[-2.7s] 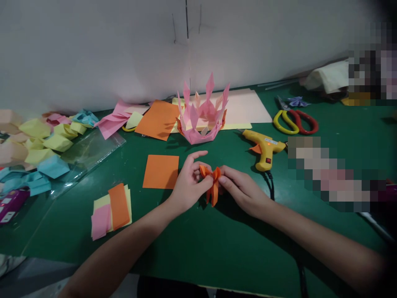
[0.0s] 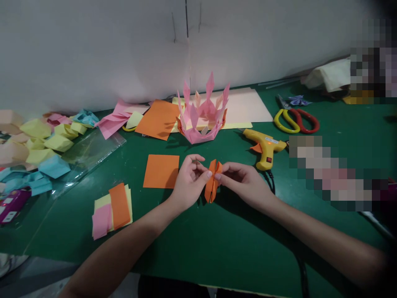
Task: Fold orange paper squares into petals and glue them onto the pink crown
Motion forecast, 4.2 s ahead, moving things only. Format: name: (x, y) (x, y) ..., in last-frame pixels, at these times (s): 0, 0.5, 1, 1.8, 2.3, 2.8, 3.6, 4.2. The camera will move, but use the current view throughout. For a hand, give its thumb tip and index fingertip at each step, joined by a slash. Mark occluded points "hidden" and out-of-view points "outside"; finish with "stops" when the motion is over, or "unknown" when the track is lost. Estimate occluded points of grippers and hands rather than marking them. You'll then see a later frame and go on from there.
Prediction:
folded orange paper flower: (213, 180) (214, 181) (215, 188) (218, 197) (213, 168) (218, 169) (215, 175) (218, 176)
left hand: (213, 172)/(203, 162) (216, 170)/(208, 185) (219, 174)/(212, 187) (225, 179)/(224, 192) (208, 161)/(203, 166) (215, 173)/(214, 180) (217, 180)/(217, 163) (213, 178)/(213, 176)
right hand: (214, 176)/(216, 180) (216, 176)/(220, 184) (218, 178)/(224, 192) (216, 185)/(227, 201) (220, 174)/(222, 171) (226, 167)/(227, 167) (223, 170)/(218, 168) (220, 173)/(215, 172)

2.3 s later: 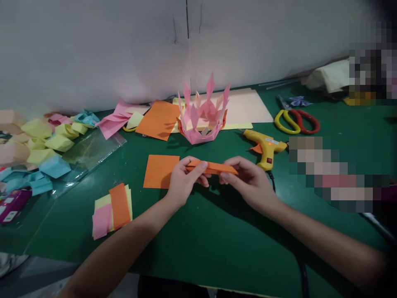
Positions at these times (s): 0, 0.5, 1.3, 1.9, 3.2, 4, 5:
folded orange paper flower: (213, 168) (218, 170) (215, 175) (218, 177) (214, 177) (210, 178) (211, 181)
left hand: (208, 162)/(203, 167) (215, 174)/(214, 180) (217, 181)/(217, 163) (213, 179)/(213, 176) (214, 175)/(207, 157) (210, 173)/(203, 155) (211, 177)/(209, 160)
right hand: (220, 174)/(222, 171) (226, 167)/(227, 168) (223, 170)/(218, 169) (220, 174)/(215, 172) (218, 178)/(212, 178) (218, 172)/(217, 170) (215, 177)/(213, 171)

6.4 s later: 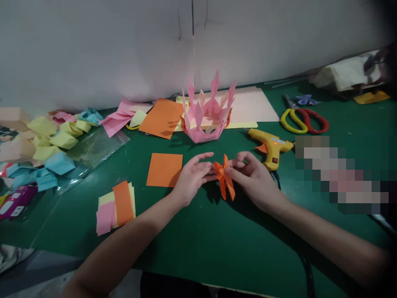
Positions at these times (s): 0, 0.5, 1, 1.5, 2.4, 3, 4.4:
folded orange paper flower: (223, 177) (223, 178) (222, 178) (221, 180) (214, 178) (217, 179) (221, 174)
left hand: (215, 163)/(214, 156) (223, 172)/(221, 172) (222, 174)/(219, 175) (221, 172)/(215, 174) (216, 166)/(209, 173) (220, 170)/(212, 181) (224, 174)/(219, 171)
right hand: (226, 167)/(240, 164) (223, 170)/(230, 165) (222, 170)/(224, 165) (221, 171)/(222, 161) (218, 175)/(222, 184) (219, 179)/(216, 185) (224, 170)/(227, 173)

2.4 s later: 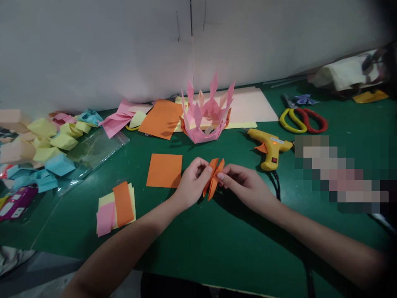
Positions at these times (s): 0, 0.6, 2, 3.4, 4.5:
folded orange paper flower: (213, 178) (216, 179) (220, 174) (210, 165) (210, 165)
yellow hot glue gun: (270, 146) (270, 146) (270, 146) (265, 127) (253, 149)
left hand: (216, 166)/(209, 173) (219, 170)/(212, 182) (223, 175)/(218, 172) (209, 162)/(203, 167) (210, 163)/(205, 169)
right hand: (217, 175)/(221, 184) (218, 179)/(216, 185) (224, 170)/(227, 173) (252, 149)/(259, 138) (247, 157)/(255, 157)

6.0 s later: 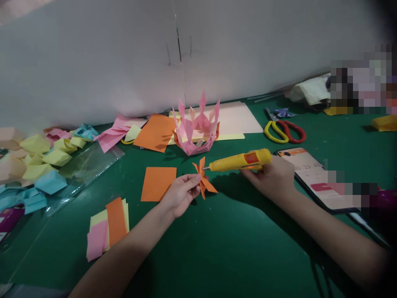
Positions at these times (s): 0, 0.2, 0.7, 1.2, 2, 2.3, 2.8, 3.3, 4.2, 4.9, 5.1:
folded orange paper flower: (203, 178) (202, 177) (204, 179) (205, 180) (205, 180) (204, 180) (205, 181) (206, 181) (205, 181) (211, 185) (210, 182)
yellow hot glue gun: (243, 161) (245, 164) (246, 161) (246, 158) (245, 163) (245, 161) (246, 161) (245, 165) (247, 156) (250, 148) (254, 157)
left hand: (201, 176)/(198, 180) (199, 174)/(199, 178) (201, 176)/(199, 180) (203, 177)/(200, 181) (203, 177)/(201, 182) (203, 177)/(200, 180) (204, 178)/(200, 182) (206, 178)/(202, 182) (202, 178)/(201, 182) (211, 183)/(202, 187) (210, 181)/(203, 185)
right hand: (241, 163)/(248, 164) (242, 165)/(245, 160) (243, 162)/(248, 156) (243, 161)/(251, 162) (243, 163)/(246, 158) (241, 162)/(248, 158) (243, 161)/(247, 156) (240, 165)/(244, 161) (244, 161)/(252, 164) (241, 157)/(260, 148) (225, 176)/(231, 163)

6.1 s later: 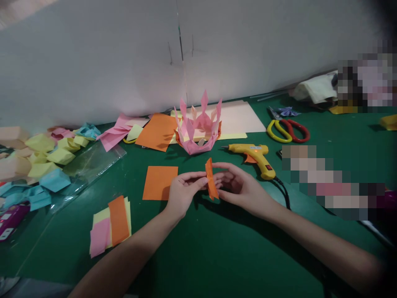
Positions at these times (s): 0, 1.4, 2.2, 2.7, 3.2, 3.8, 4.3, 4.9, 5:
folded orange paper flower: (211, 180) (212, 180) (212, 182) (212, 182) (212, 183) (214, 184) (215, 186) stops
left hand: (211, 179)/(207, 175) (210, 181)/(209, 180) (209, 184)/(211, 184) (207, 184)/(209, 186) (210, 185)/(211, 185) (212, 186)/(216, 187) (215, 188)/(216, 189) stops
right hand: (216, 192)/(211, 168) (216, 185)/(207, 171) (215, 186)/(207, 174) (215, 187)/(206, 176) (215, 189)/(205, 179) (217, 187)/(215, 183) (218, 187)/(216, 186) (218, 185)/(217, 187) (217, 183)/(218, 186)

